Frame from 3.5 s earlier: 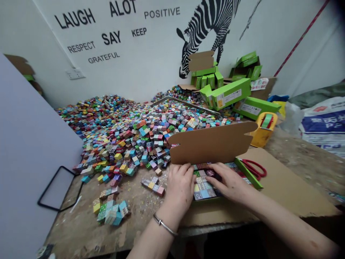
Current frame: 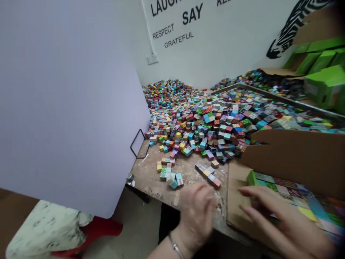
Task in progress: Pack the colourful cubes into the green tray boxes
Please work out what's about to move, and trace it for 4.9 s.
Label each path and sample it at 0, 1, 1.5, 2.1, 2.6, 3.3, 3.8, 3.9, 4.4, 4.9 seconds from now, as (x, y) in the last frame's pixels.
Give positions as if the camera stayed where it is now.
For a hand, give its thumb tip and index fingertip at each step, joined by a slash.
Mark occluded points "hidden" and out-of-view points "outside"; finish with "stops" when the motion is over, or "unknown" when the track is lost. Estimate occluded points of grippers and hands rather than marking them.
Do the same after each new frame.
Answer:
pink and lilac cube strip: (208, 175) (259, 170) (316, 189) (318, 209) (321, 212) hidden hidden hidden hidden hidden
turquoise patterned cube pair: (179, 179) (179, 179) (179, 179) (179, 179) (179, 179) (179, 179) (179, 179) (179, 179) (200, 180) (315, 204)
left hand: (208, 200)/(208, 186) (179, 180)/(169, 161) (291, 216)/(285, 187) (314, 234)/(305, 197) outside/(340, 216) (329, 258)/(303, 197) (188, 185)/(189, 177) (173, 181)/(172, 171) (178, 179)/(178, 167) (178, 177)/(177, 164)
right hand: (236, 206)/(228, 188) (259, 174)/(253, 165) (314, 188)/(320, 184) (344, 213)/(320, 197) (343, 211)/(324, 202) (311, 193)/(298, 184) unknown

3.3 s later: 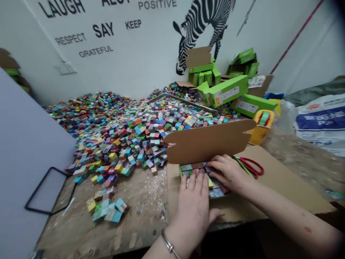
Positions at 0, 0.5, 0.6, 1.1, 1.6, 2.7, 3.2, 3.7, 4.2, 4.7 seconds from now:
turquoise patterned cube pair: (121, 206) (121, 206) (121, 206) (140, 205) (215, 177) hidden hidden hidden hidden hidden
blue and grey cube row: (113, 216) (113, 216) (113, 216) (113, 216) (113, 216) (119, 213) (124, 211) (140, 214) (160, 216) (204, 216)
left hand: (226, 213)/(208, 176) (122, 222)/(123, 212) (106, 227)/(104, 215) (122, 215)/(118, 199) (121, 212)/(117, 197) (124, 217)/(118, 201) (130, 217)/(123, 198) (145, 220)/(139, 200) (167, 222)/(159, 202) (207, 224)/(202, 200)

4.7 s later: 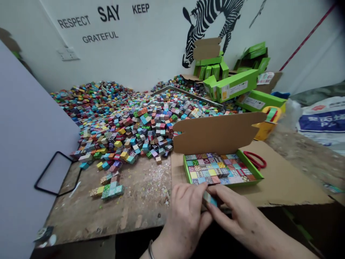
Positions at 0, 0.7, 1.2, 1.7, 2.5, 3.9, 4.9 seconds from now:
blue and grey cube row: (210, 200) (226, 178) hidden hidden hidden hidden hidden
pale blue and green cube cluster: (112, 191) (112, 191) (112, 191) (119, 194) (138, 197) (230, 160) (227, 157)
yellow and speckled brown cube pair: (97, 191) (97, 191) (97, 191) (108, 194) (128, 198) (155, 186) (155, 186)
left hand: (211, 208)/(207, 185) (230, 214)/(222, 179) (206, 206)/(195, 182) (125, 204)/(109, 176) (126, 202)/(128, 192) (248, 189)/(233, 161) (246, 192)/(231, 160)
right hand: (211, 203)/(204, 199) (231, 179)/(221, 174) unknown

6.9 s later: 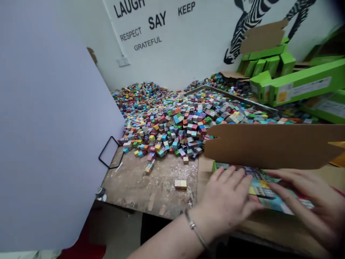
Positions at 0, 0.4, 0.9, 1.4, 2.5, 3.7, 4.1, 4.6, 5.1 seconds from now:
yellow and speckled brown cube pair: (181, 185) (180, 184) (239, 194) (284, 188) hidden hidden hidden hidden hidden
brown, grey and pink cube strip: (150, 166) (149, 167) (154, 162) (153, 172) (252, 183) hidden hidden hidden hidden
left hand: (260, 208)/(250, 178) (151, 173)/(143, 166) (155, 165)/(153, 165) (159, 171)/(156, 171) (251, 205)/(248, 180) (306, 240)/(289, 192) (303, 241)/(279, 195) (205, 219)/(213, 211) (228, 220)/(238, 211)
right hand: (273, 187)/(261, 175) (183, 188)/(178, 185) (243, 203)/(234, 188) (291, 192)/(280, 186) (263, 198)/(253, 182) (304, 198)/(291, 189) (281, 183)/(272, 179) (188, 161)/(180, 158) (284, 181)/(273, 175)

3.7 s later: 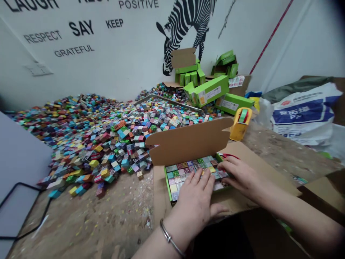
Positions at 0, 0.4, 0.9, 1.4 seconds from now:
left hand: (227, 210)/(213, 176) (222, 215)/(206, 183) (155, 244)/(161, 230) (177, 230)/(182, 215)
right hand: (222, 176)/(215, 172) (204, 174)/(201, 172) (141, 180)/(132, 179) (207, 170)/(202, 167)

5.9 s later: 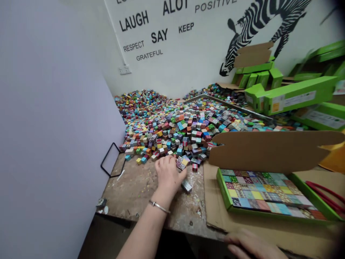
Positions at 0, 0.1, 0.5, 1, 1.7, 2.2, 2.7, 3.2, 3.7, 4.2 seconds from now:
dark purple and yellow cube cluster: (182, 163) (196, 169) (277, 204) (306, 200) (304, 198) (307, 195) (321, 202) hidden hidden hidden
left hand: (186, 169)/(179, 163) (199, 174)/(191, 165) (284, 227)/(261, 193) (299, 238)/(286, 202) (322, 255)/(312, 213) (317, 251)/(308, 209) (313, 246)/(301, 204) (308, 244)/(303, 205) (301, 238)/(306, 206) (304, 237)/(304, 204)

